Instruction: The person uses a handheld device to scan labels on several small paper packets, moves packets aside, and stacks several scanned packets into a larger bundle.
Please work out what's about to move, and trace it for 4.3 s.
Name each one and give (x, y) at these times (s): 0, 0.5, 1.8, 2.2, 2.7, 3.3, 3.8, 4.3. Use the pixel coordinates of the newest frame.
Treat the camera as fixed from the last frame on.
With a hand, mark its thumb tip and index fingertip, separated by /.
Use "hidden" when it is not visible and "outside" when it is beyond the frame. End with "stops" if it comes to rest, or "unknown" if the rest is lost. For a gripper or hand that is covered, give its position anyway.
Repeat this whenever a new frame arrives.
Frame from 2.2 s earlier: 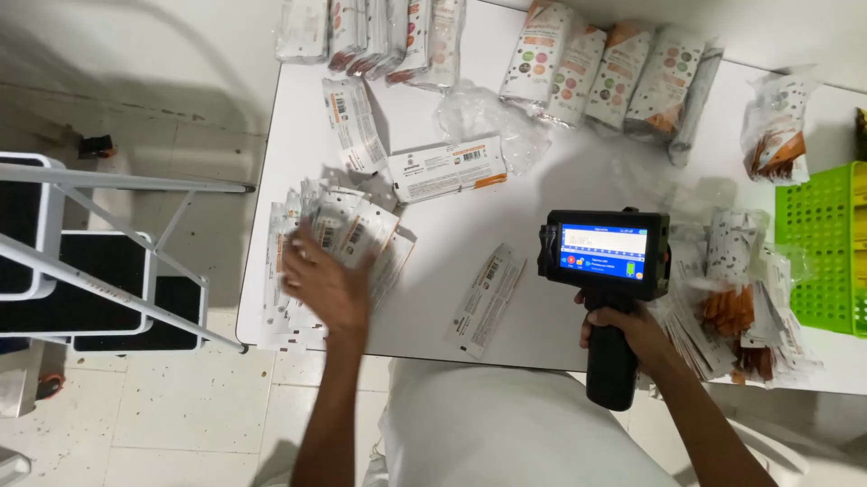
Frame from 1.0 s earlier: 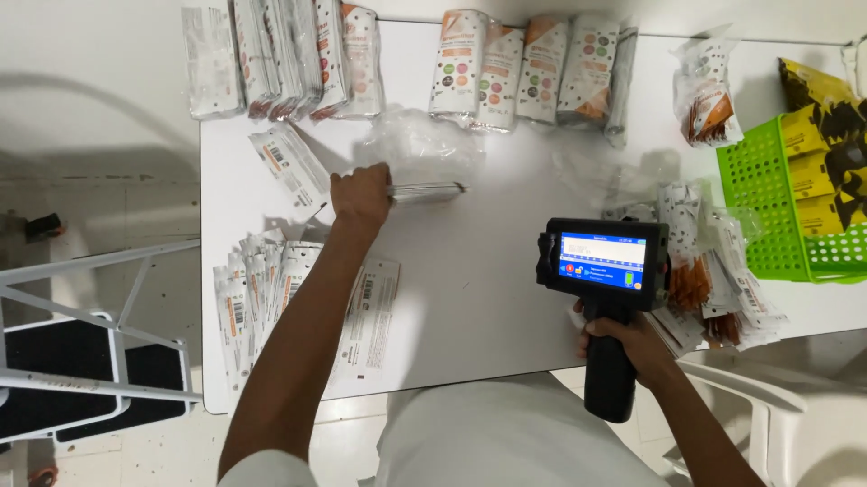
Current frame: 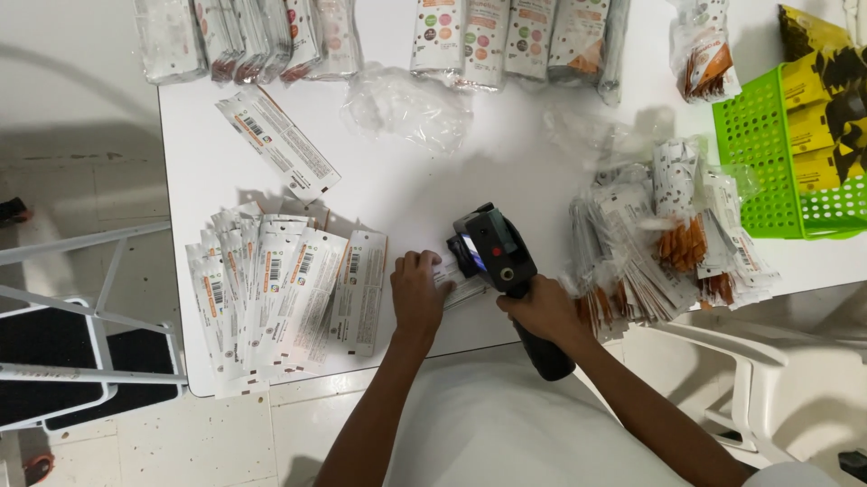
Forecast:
black handheld inkjet printer: (504, 271) (544, 261) (599, 261) (560, 269) (537, 259) (510, 266) (516, 271) (561, 258)
stack of white and orange packets: (458, 280) (466, 273) (476, 267) (463, 277) stops
fanned pile of white packets: hidden (427, 220) (472, 255) (423, 196) (413, 210) stops
left hand: (452, 284)/(438, 264) (416, 239)/(409, 224) (456, 250)/(456, 251) (432, 233)/(423, 216) (446, 265)/(445, 262) (441, 263)/(436, 260) (441, 264)/(431, 252) (428, 257)/(426, 257)
right hand: (494, 296)/(513, 313) (524, 291)/(537, 305) (572, 291)/(577, 296) (541, 299)/(550, 308) (530, 287)/(543, 300) (506, 293)/(514, 302) (503, 299)/(517, 312) (536, 281)/(547, 295)

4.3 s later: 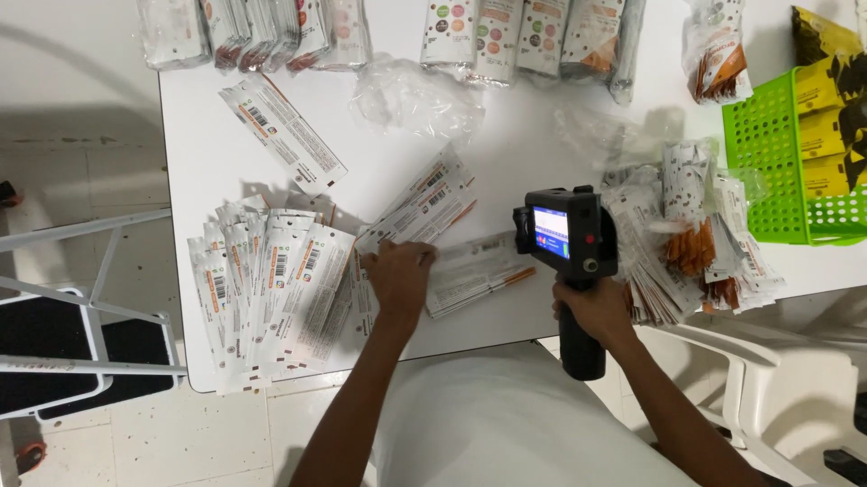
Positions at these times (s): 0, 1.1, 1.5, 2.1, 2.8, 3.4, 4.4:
black handheld inkjet printer: (572, 261) (532, 271) (545, 258) (526, 263) (537, 261) (527, 266) (585, 250)
left hand: (434, 256)/(433, 255) (435, 257)/(427, 249) (450, 270)/(440, 264) (450, 267)/(445, 263) (448, 274)/(440, 266) stops
right hand: (546, 284)/(557, 298) (520, 303)/(532, 310) (540, 291)/(550, 301) (525, 291)/(534, 298) (531, 292)/(543, 301) (519, 294)/(533, 304) (560, 279)/(584, 273)

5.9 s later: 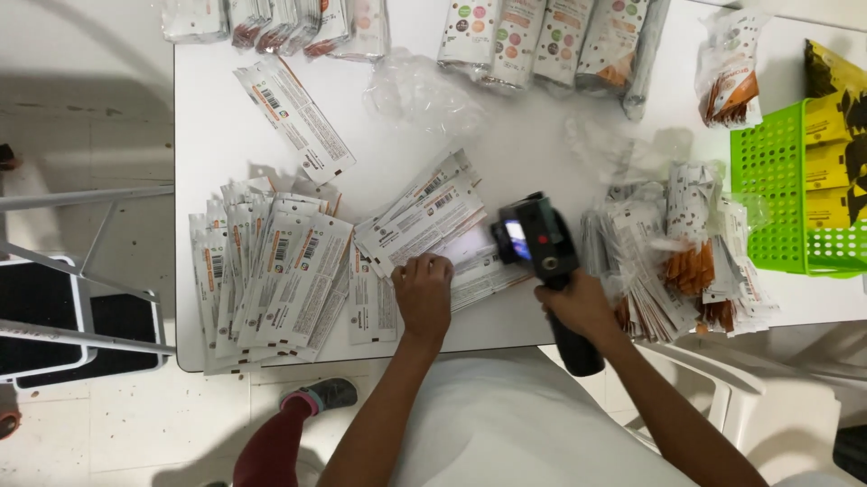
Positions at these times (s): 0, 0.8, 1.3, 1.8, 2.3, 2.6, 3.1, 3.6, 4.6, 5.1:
black handheld inkjet printer: (542, 261) (566, 257) (517, 274) (586, 258) (514, 276) (575, 255) (518, 277) (568, 264) (522, 275) (585, 260)
left hand: (448, 270)/(444, 266) (452, 263)/(443, 259) (454, 276)/(448, 267) (450, 280)/(446, 276) (453, 281)/(449, 269) (448, 279)/(443, 272) (456, 285)/(446, 274) (428, 254)/(413, 251) (456, 285)/(447, 279) (418, 253)/(411, 254)
right hand: (536, 292)/(545, 301) (551, 290)/(561, 300) (515, 307)/(525, 316) (554, 287)/(583, 278) (511, 309)/(522, 312) (553, 289)/(568, 281) (517, 311)/(528, 315) (551, 302)/(563, 310) (519, 308)/(529, 314) (560, 291)/(583, 289)

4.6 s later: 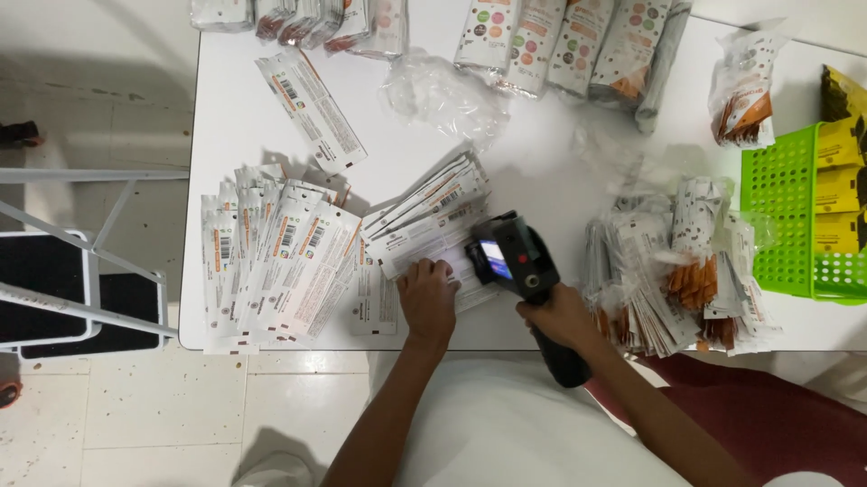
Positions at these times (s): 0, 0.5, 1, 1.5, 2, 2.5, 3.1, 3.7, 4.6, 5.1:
black handheld inkjet printer: (522, 276) (585, 265) (535, 269) (528, 278) (590, 260) (593, 267) (526, 273) (596, 273) (590, 283) (550, 282)
fanned pile of white packets: (428, 216) (428, 216) (428, 216) (428, 216) (428, 216) (428, 216) (428, 216) (437, 211) (362, 240) (359, 246)
left hand: (456, 283)/(448, 276) (420, 248)/(414, 247) (452, 278)/(445, 269) (457, 282)/(450, 274) (454, 284)/(445, 275) (454, 284)/(449, 282) (454, 279)/(448, 270) (423, 248)/(401, 213) (411, 272)/(393, 231) (483, 298)/(474, 255)
right hand: (517, 308)/(526, 315) (558, 294)/(582, 294) (529, 301)/(538, 305) (525, 316)/(535, 318) (567, 291)/(587, 281) (566, 295)/(594, 283) (520, 306)/(531, 315) (568, 301)/(588, 296) (565, 312)/(574, 323) (538, 314)/(548, 325)

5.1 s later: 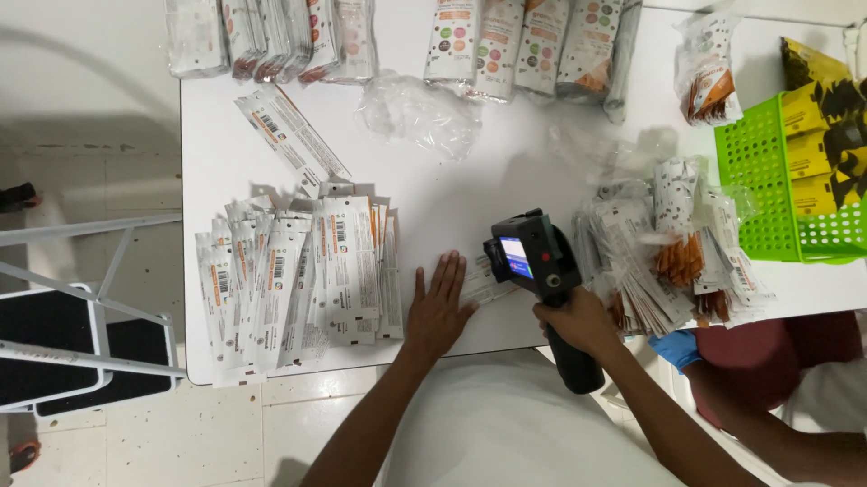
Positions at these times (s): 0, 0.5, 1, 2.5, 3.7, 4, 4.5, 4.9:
black handheld inkjet printer: (539, 277) (528, 272) (579, 270) (540, 262) (576, 262) (515, 277) (590, 265) (566, 276)
loose pile of white packets: hidden hidden (460, 232) (453, 211) (453, 211) (453, 211) (465, 217) (465, 192)
left hand: (478, 301)/(464, 260) (455, 291)/(448, 275) (427, 250)/(419, 230) (456, 283)/(449, 271) (430, 249)/(424, 237) (457, 279)/(451, 267) (442, 247)/(441, 245) (464, 247)/(458, 236)
right hand: (532, 310)/(543, 319) (523, 304)/(533, 314) (552, 296)/(562, 313) (530, 294)/(544, 303) (555, 291)/(568, 299) (512, 308)/(520, 319) (568, 296)/(578, 296) (550, 309)/(560, 319)

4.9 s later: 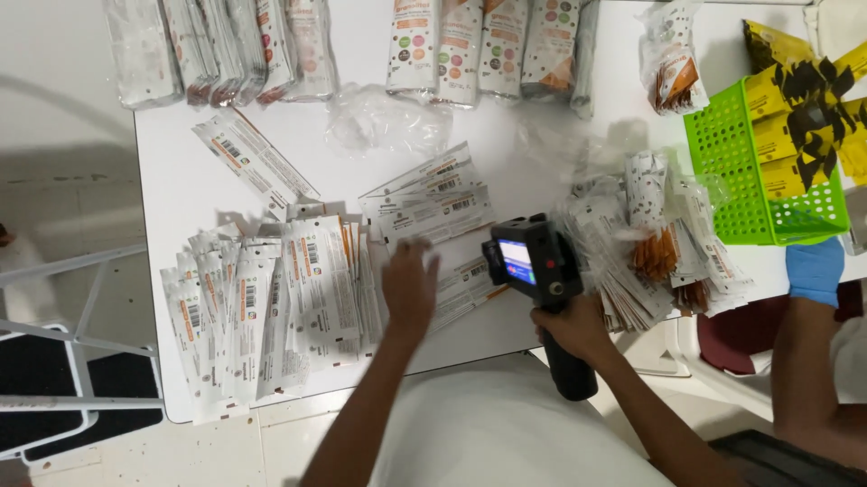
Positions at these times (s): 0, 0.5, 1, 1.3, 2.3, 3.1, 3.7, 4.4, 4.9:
black handheld inkjet printer: (540, 281) (506, 275) (506, 281) (496, 279) (532, 265) (518, 271) (549, 275) (544, 269) (570, 277)
left hand: (437, 259)/(430, 249) (432, 287)/(427, 281) (437, 289)/(432, 280) (433, 293)/(427, 283) (428, 291)/(426, 284) (431, 294)/(426, 285) (405, 256)/(398, 242) (435, 293)/(431, 283) (434, 238)/(433, 225)
right hand: (527, 316)/(538, 325) (498, 303)/(516, 316) (502, 315)/(514, 324) (497, 312)/(509, 319) (525, 295)/(535, 302) (510, 304)/(525, 312) (532, 306)/(544, 313) (530, 301)/(544, 307) (544, 310)/(564, 312)

